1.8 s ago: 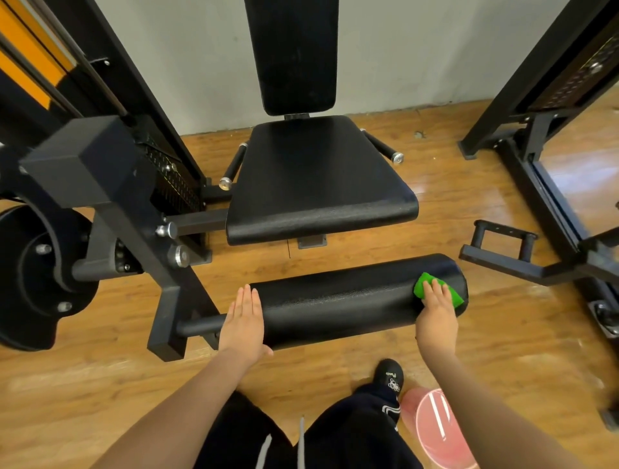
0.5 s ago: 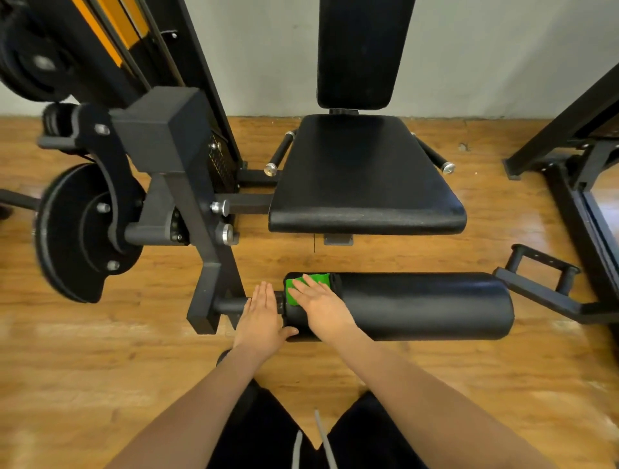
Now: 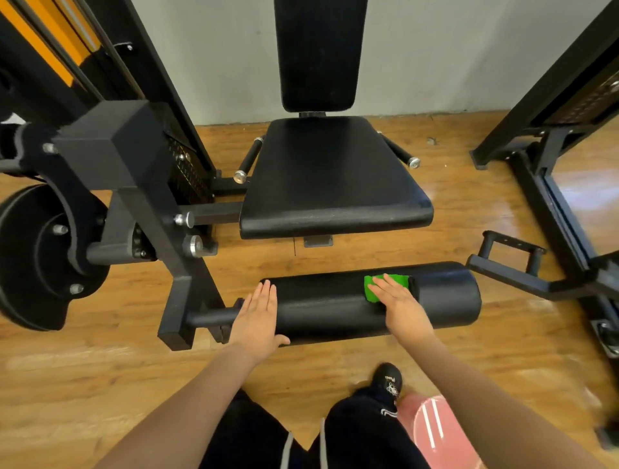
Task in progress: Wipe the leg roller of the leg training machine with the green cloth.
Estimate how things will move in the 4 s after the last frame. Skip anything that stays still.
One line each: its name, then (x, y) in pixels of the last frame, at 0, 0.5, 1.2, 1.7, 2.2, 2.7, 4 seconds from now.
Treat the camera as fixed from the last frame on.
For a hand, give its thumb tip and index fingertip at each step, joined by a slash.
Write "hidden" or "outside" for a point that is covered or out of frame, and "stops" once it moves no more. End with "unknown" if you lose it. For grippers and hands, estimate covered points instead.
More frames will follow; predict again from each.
green cloth: (389, 287) (463, 279) (370, 284) (272, 295) (370, 296) (458, 276) (284, 300)
left hand: (291, 331)/(272, 278) (284, 336)/(276, 278) (282, 330)/(254, 282) (261, 339)/(227, 298) (290, 343)/(271, 283) (281, 324)/(279, 267) (279, 327)/(248, 279)
right hand: (388, 305)/(370, 276) (460, 296)/(451, 268) (364, 298)/(354, 268) (278, 307)/(248, 289) (373, 317)/(350, 288) (459, 292)/(445, 262) (281, 321)/(260, 294)

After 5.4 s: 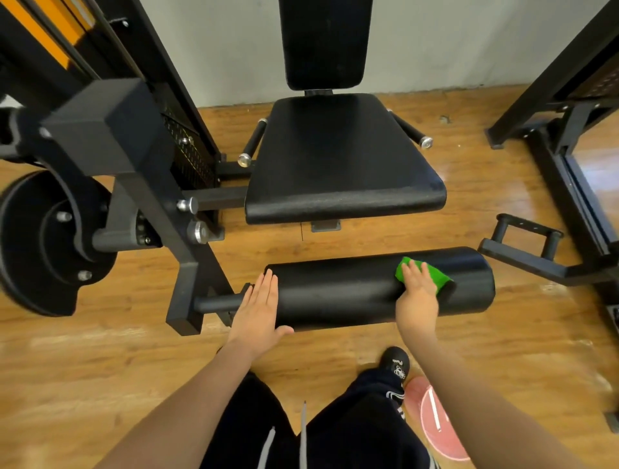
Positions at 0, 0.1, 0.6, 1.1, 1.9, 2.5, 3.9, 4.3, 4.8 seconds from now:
green cloth: (423, 276) (382, 276) (294, 287) (383, 289) (480, 266) (360, 283) (456, 272) (480, 262) (469, 292)
left hand: (296, 321)/(272, 269) (297, 325)/(271, 269) (293, 329)/(267, 271) (303, 329)/(282, 273) (293, 314)/(290, 255) (292, 317)/(271, 262) (313, 329)/(292, 263) (310, 318)/(296, 253) (311, 317)/(296, 251)
right hand: (413, 291)/(409, 258) (370, 290)/(362, 258) (286, 316)/(270, 280) (403, 336)/(366, 298) (482, 290)/(467, 254) (343, 301)/(339, 265) (453, 295)/(440, 258) (478, 283)/(467, 246) (464, 318)/(463, 276)

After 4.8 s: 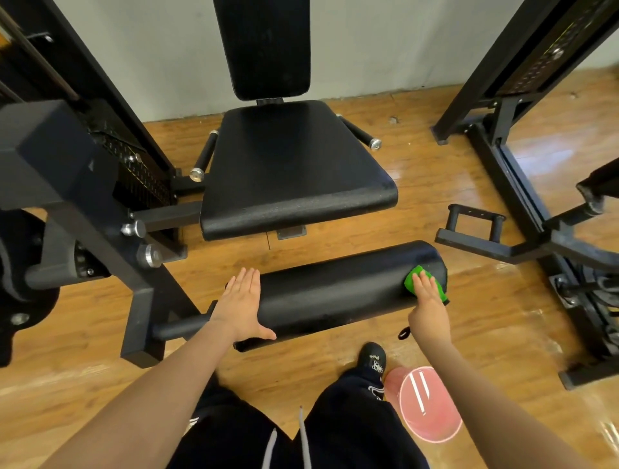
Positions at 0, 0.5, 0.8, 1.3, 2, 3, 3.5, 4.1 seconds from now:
green cloth: (426, 283) (322, 296) (253, 307) (313, 299) (431, 254) (257, 305) (327, 299) (424, 252)
left hand: (278, 328)/(257, 264) (252, 338)/(224, 289) (241, 348)/(209, 301) (264, 335)/(239, 282) (263, 328)/(253, 265) (253, 349)/(232, 281) (269, 331)/(239, 283) (267, 322)/(254, 270)
right hand: (424, 308)/(419, 269) (313, 320)/(300, 282) (251, 331)/(226, 300) (328, 322)/(294, 295) (431, 278)/(417, 242) (253, 336)/(231, 304) (346, 350)/(311, 311) (407, 260)/(407, 244)

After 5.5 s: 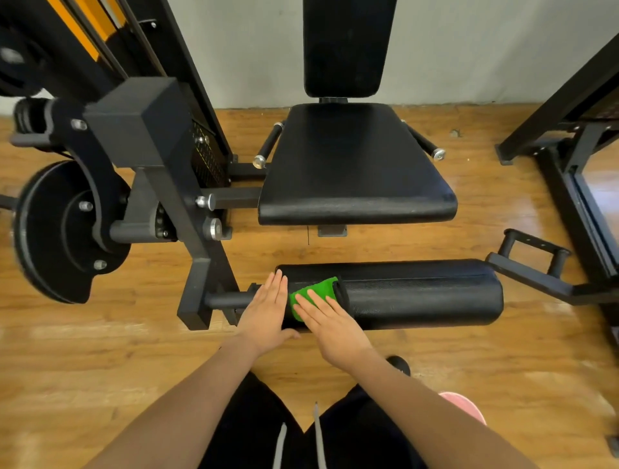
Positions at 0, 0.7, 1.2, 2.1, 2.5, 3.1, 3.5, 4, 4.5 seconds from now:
green cloth: (315, 297) (454, 276) (488, 287) (416, 295) (385, 286) (332, 302) (478, 284) (366, 276) (490, 272)
left hand: (303, 326)/(283, 269) (318, 330)/(311, 266) (311, 314)/(311, 259) (298, 324)/(278, 271) (291, 328)/(278, 273) (302, 330)/(281, 271) (318, 312)/(300, 264) stops
right hand: (319, 326)/(295, 295) (427, 294)/(438, 262) (464, 293)/(476, 271) (394, 315)/(398, 281) (361, 301)/(365, 270) (326, 328)/(311, 297) (455, 294)/(465, 272) (342, 293)/(348, 261) (463, 266)/(478, 255)

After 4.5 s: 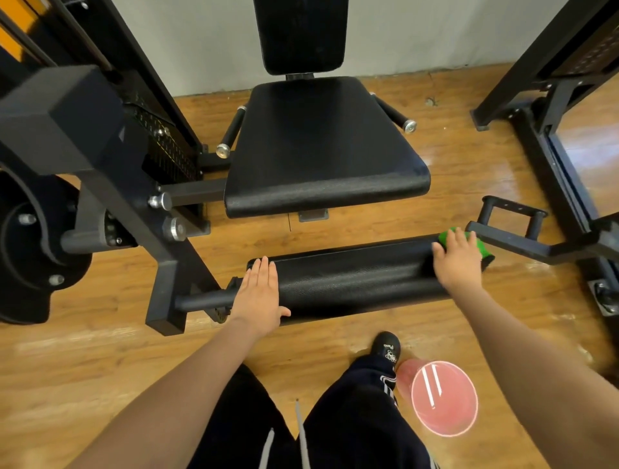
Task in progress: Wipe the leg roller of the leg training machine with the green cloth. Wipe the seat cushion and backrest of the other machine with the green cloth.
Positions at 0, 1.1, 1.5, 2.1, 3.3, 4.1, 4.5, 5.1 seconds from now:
green cloth: (463, 245) (457, 276) (464, 239) (481, 245) (270, 285) (471, 350) outside outside
black padded leg roller: (358, 278) (389, 276) (415, 276) (420, 274) (359, 293) stops
left hand: (290, 304)/(270, 257) (379, 302)/(358, 244) (437, 295)/(430, 237) (435, 292)/(432, 237) (234, 333)/(212, 280) (443, 358)/(449, 304) outside outside
right hand: (436, 242)/(451, 229) (464, 307)/(443, 274) (474, 248)/(462, 227) (481, 264)/(475, 231) (262, 305)/(248, 268) (482, 416)/(470, 360) outside outside

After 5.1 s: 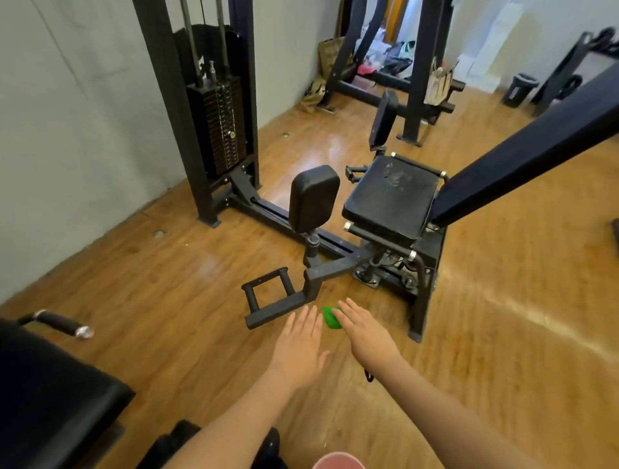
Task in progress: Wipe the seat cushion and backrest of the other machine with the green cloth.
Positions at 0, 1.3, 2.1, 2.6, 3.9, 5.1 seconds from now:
green cloth: (334, 317) (424, 154) (416, 160) (390, 155) (391, 151) (433, 177)
left hand: (333, 341)/(321, 303) (393, 160)/(388, 147) (383, 179)/(375, 168) (381, 179)/(374, 172) (375, 186)/(368, 177) (376, 183)/(369, 173)
right hand: (352, 321)/(333, 293) (431, 160)/(425, 148) (418, 167)/(412, 158) (391, 159)/(385, 150) (394, 155)/(388, 146) (432, 180)/(429, 173)

